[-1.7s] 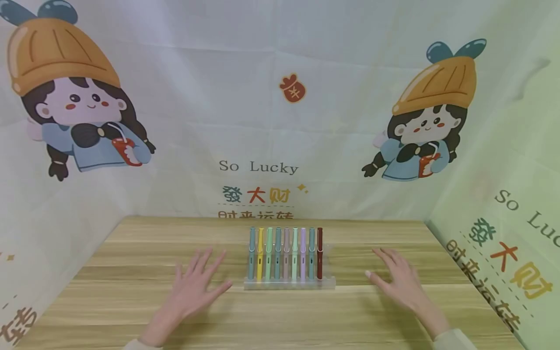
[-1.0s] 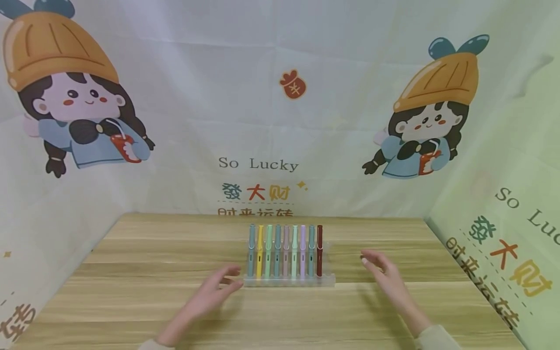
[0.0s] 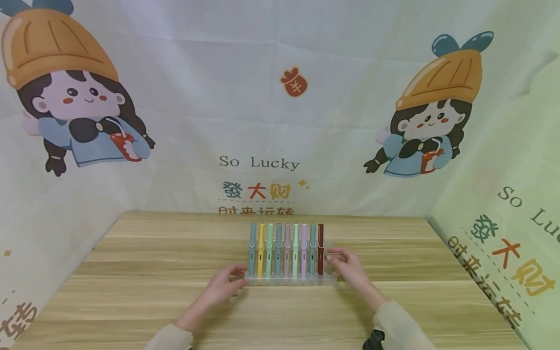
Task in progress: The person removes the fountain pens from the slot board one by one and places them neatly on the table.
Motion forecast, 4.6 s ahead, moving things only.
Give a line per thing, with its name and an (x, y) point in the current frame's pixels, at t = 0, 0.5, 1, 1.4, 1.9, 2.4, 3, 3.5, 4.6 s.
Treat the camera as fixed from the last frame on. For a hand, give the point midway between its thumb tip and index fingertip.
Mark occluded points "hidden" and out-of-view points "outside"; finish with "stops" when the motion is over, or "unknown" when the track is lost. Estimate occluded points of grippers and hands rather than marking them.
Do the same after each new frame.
dark red fountain pen: (321, 250) (320, 249) (320, 249) (321, 247) (331, 245) (344, 254) (347, 266) (348, 273) (346, 273)
right hand: (318, 249) (312, 248) (313, 246) (313, 242) (322, 240) (333, 246) (335, 256) (332, 263) (334, 256)

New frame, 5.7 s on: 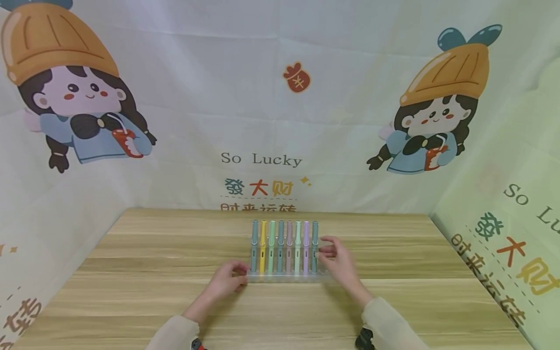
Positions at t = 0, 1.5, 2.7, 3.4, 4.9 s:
grey-blue fountain pen: (315, 246) (319, 243) (351, 251) (358, 266) (356, 271)
right hand: (310, 242) (311, 234) (340, 241) (344, 252) (342, 256)

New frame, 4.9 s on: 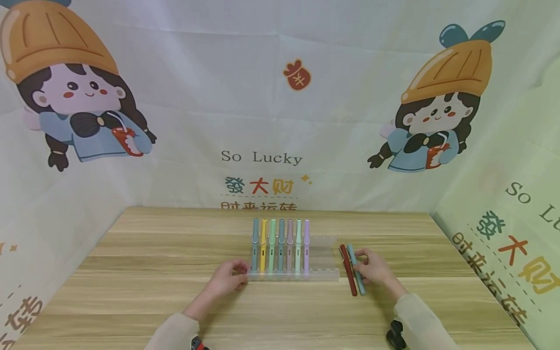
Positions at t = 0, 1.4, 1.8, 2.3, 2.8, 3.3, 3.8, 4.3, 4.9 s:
lilac fountain pen: (307, 245) (307, 245) (307, 245) (306, 245) (306, 243) (313, 239) (328, 240) (345, 242) (359, 252)
right hand: (343, 254) (309, 244) (303, 241) (300, 239) (300, 237) (306, 229) (320, 232) (334, 233) (346, 241)

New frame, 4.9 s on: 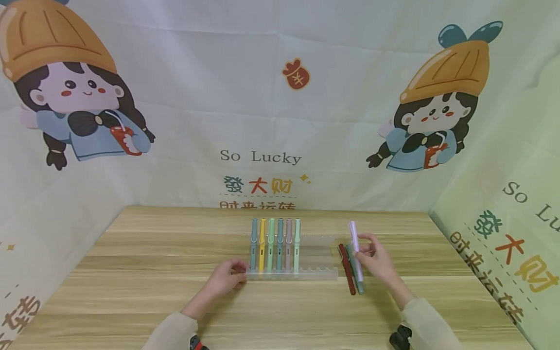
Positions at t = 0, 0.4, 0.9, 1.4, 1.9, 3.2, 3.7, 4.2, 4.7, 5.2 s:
lilac fountain pen: (357, 251) (363, 259) (364, 267) stops
right hand: (344, 240) (349, 247) (349, 255) (349, 256) (350, 255) (318, 245) (303, 239) (295, 239) stops

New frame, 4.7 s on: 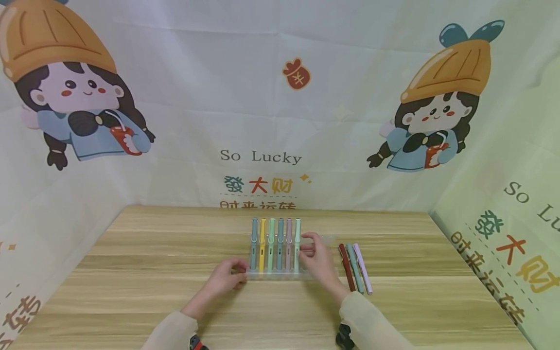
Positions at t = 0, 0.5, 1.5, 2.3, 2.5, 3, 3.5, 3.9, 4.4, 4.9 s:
pale mint fountain pen: (297, 244) (297, 244) (310, 242) (335, 244) (342, 246) (355, 249) (366, 253) (371, 259) (372, 267) (371, 267)
right hand: (292, 239) (292, 238) (303, 233) (325, 235) (331, 235) (343, 237) (352, 241) (357, 246) (357, 254) (356, 255)

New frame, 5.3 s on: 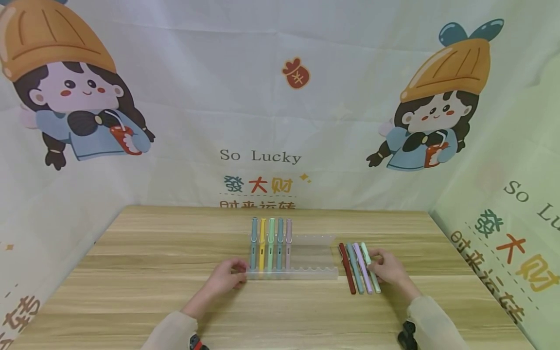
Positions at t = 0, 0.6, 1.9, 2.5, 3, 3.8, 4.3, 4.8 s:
dusty pink fountain pen: (289, 244) (289, 244) (289, 244) (289, 244) (288, 244) (290, 242) (292, 240) (301, 244)
right hand: (356, 255) (353, 245) (297, 243) (288, 238) (283, 237) (283, 234) (285, 232) (293, 234)

